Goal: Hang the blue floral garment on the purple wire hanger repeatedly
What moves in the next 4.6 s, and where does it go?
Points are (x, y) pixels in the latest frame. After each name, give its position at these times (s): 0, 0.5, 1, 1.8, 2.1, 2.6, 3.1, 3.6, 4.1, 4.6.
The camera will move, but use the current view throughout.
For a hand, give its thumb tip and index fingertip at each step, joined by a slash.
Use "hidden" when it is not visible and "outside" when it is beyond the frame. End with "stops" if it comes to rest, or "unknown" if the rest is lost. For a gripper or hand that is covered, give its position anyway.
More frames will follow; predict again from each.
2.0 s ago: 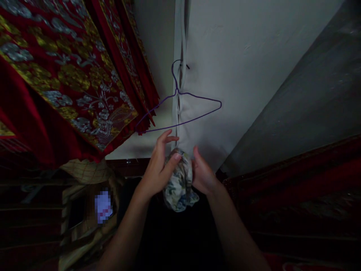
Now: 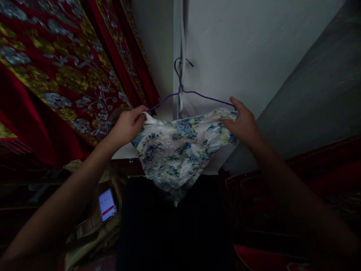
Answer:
blue floral garment: (179, 152) (186, 145) (180, 143) (149, 206) (137, 188) (171, 137) (168, 147) (170, 145) (167, 147) (182, 142)
purple wire hanger: (183, 104) (181, 100) (176, 101) (149, 150) (154, 139) (189, 95) (183, 106) (185, 108) stops
left hand: (143, 116)/(150, 114) (135, 102)/(138, 102) (146, 104)/(149, 109) (176, 115)/(184, 129) (186, 125)/(190, 125) (157, 150)/(159, 148) (156, 164)/(152, 157) (164, 172)/(165, 165) (145, 171)/(136, 165) (178, 182)/(179, 182)
right hand: (220, 119)/(229, 99) (230, 105)/(224, 110) unknown

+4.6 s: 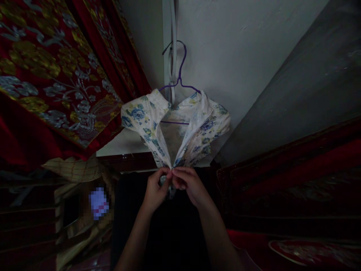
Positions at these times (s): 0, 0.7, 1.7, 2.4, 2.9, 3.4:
blue floral garment: (174, 135) (174, 130) (162, 139) (172, 161) (172, 189) (170, 156)
left hand: (170, 176)/(172, 177) (173, 146)/(174, 135) (100, 131)/(103, 133) (146, 157)/(148, 160) (168, 163)/(176, 162) (151, 171)/(156, 169)
right hand: (172, 168)/(168, 178) (186, 103)/(181, 114) (171, 160)/(172, 170) (180, 163)/(178, 172) (161, 187)/(160, 170) unknown

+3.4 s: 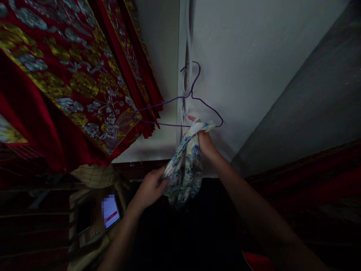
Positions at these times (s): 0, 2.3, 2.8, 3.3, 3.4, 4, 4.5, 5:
blue floral garment: (185, 166) (194, 153) (190, 150) (186, 147) (187, 146) (207, 137) (211, 129) (204, 177)
purple wire hanger: (186, 109) (198, 107) (196, 108) (194, 108) (193, 107) (211, 91) (215, 85) (220, 140)
left hand: (166, 180)/(171, 179) (155, 120)/(161, 114) unknown

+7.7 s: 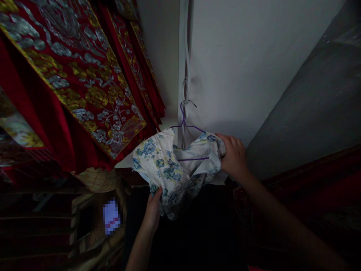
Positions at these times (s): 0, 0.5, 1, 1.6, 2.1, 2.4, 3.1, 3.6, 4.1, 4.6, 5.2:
blue floral garment: (176, 167) (176, 169) (176, 169) (185, 162) (183, 163) (188, 159) (174, 163) (188, 175) (191, 196) (189, 183) (180, 180)
left hand: (164, 186)/(163, 182) (172, 194)/(172, 188) unknown
right hand: (216, 152)/(217, 136) (190, 192)/(184, 199) (192, 187)/(191, 200) (186, 195)/(184, 206) (193, 135)/(190, 145) (193, 150)/(191, 160) (180, 189)/(180, 199) (193, 179)/(188, 188) (188, 205)/(186, 196) (188, 157)/(185, 143) (197, 167)/(202, 166)

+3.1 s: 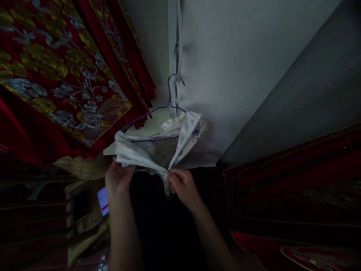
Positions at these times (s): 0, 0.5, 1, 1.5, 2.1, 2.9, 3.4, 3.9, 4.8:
blue floral garment: (165, 149) (178, 161) (180, 183) (179, 169) (171, 166) (182, 151) (191, 148) (177, 146) (177, 138)
purple wire hanger: (165, 120) (165, 120) (165, 120) (165, 120) (165, 120) (179, 113) (176, 113) (173, 113) (157, 98)
left hand: (118, 155)/(120, 153) (158, 162)/(161, 164) (178, 163)/(185, 155) (177, 170)/(173, 178) (139, 162)/(143, 164) (147, 125)/(154, 120) (149, 123)/(150, 128) (139, 127)/(138, 132) (138, 130)/(125, 115)
right hand: (169, 175)/(170, 185) (183, 165)/(178, 173) (176, 192)/(175, 182) (179, 142)/(176, 127) (189, 152)/(194, 151) (222, 133)/(225, 114) unknown

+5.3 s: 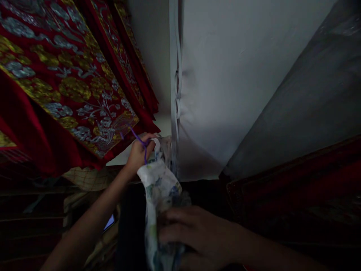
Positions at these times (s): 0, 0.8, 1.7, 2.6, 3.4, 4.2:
blue floral garment: (164, 194) (186, 160) (168, 150) (176, 147) (183, 140) (175, 143)
purple wire hanger: (147, 158) (196, 117) (184, 112) stops
left hand: (157, 143)/(158, 142) (143, 145)/(157, 147) (162, 178)/(162, 171) (174, 186)/(173, 182) (182, 155)/(183, 146) (114, 117)/(120, 117)
right hand: outside/(157, 245) (260, 123)/(250, 125) (194, 174)/(189, 179) (181, 184)/(180, 195) (190, 123)/(188, 133) (188, 150)/(186, 160)

